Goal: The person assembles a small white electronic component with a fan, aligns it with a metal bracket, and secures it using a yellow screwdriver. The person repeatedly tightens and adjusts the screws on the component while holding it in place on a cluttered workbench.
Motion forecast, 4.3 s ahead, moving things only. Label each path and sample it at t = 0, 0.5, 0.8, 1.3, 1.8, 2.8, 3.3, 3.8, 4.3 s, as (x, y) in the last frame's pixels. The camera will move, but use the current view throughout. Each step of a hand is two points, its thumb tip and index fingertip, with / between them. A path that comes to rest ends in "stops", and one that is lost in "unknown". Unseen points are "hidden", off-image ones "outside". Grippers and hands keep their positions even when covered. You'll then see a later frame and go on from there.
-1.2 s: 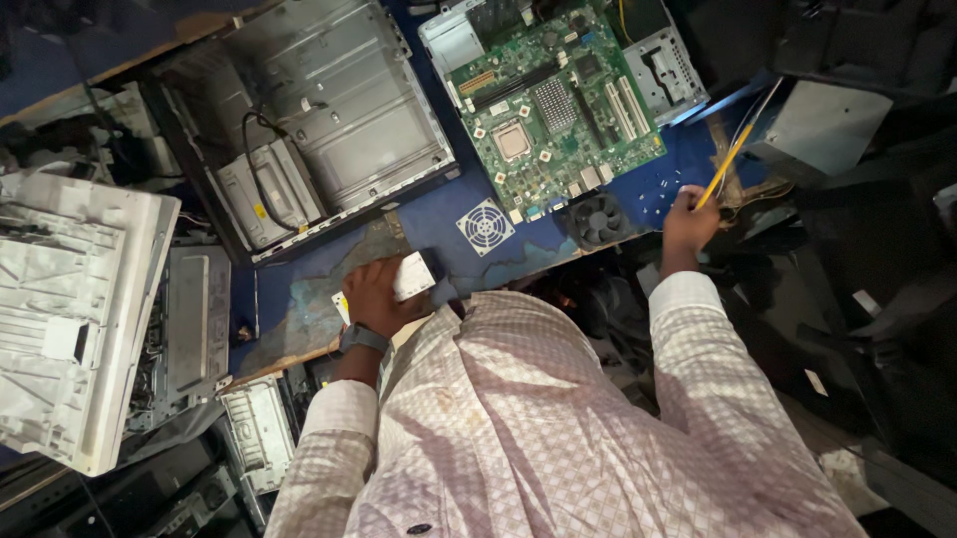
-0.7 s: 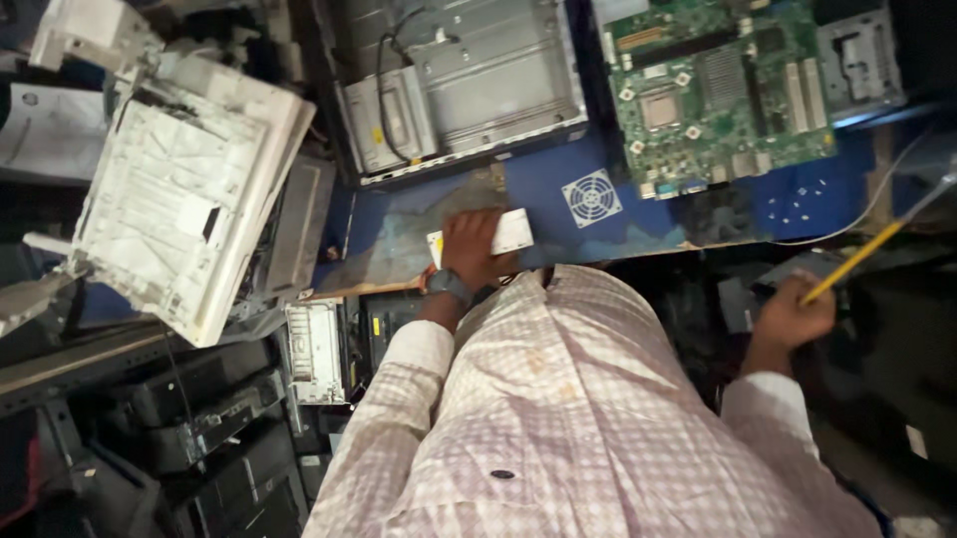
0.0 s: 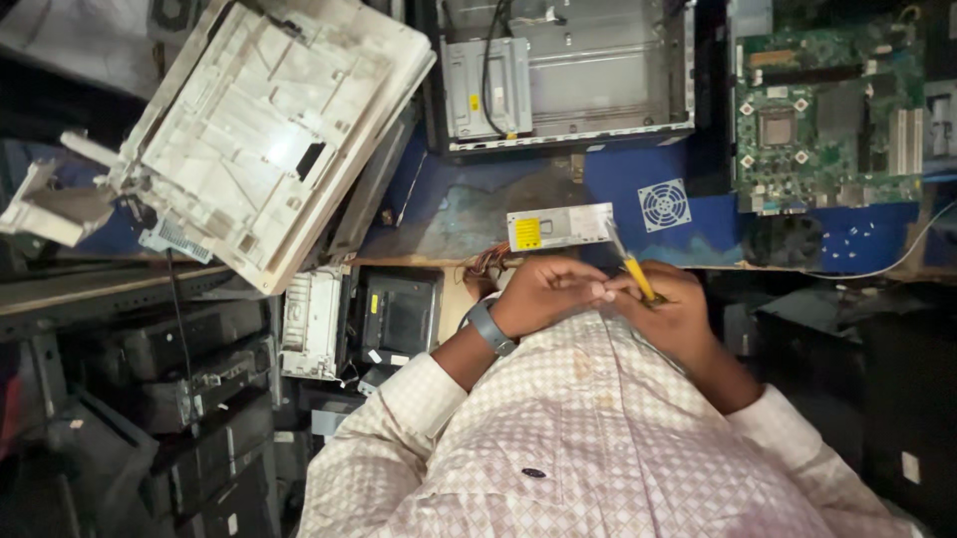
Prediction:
long yellow screwdriver: (634, 269) (579, 257) (590, 281) (583, 288) (600, 290) (618, 279) (628, 278) (616, 279) (581, 276)
small white metal power supply with yellow label: (561, 227) (561, 227) (561, 227) (561, 227) (561, 227) (561, 227) (547, 246) (544, 244) (541, 239)
left hand: (593, 289)/(606, 281) (523, 245)/(532, 242) (473, 226)/(482, 223) (479, 232)/(487, 227) (500, 239)/(507, 234) (501, 218)/(512, 210) (515, 282)/(489, 223) (513, 270)/(503, 226) (513, 269)/(503, 228)
right hand: (608, 295)/(612, 284) (604, 295)/(595, 276) (628, 317)/(617, 291) (633, 327)/(625, 320) (669, 327)/(669, 316) (677, 330)/(683, 308) (687, 319)/(694, 299) (669, 317)/(684, 291) (631, 311)/(644, 284)

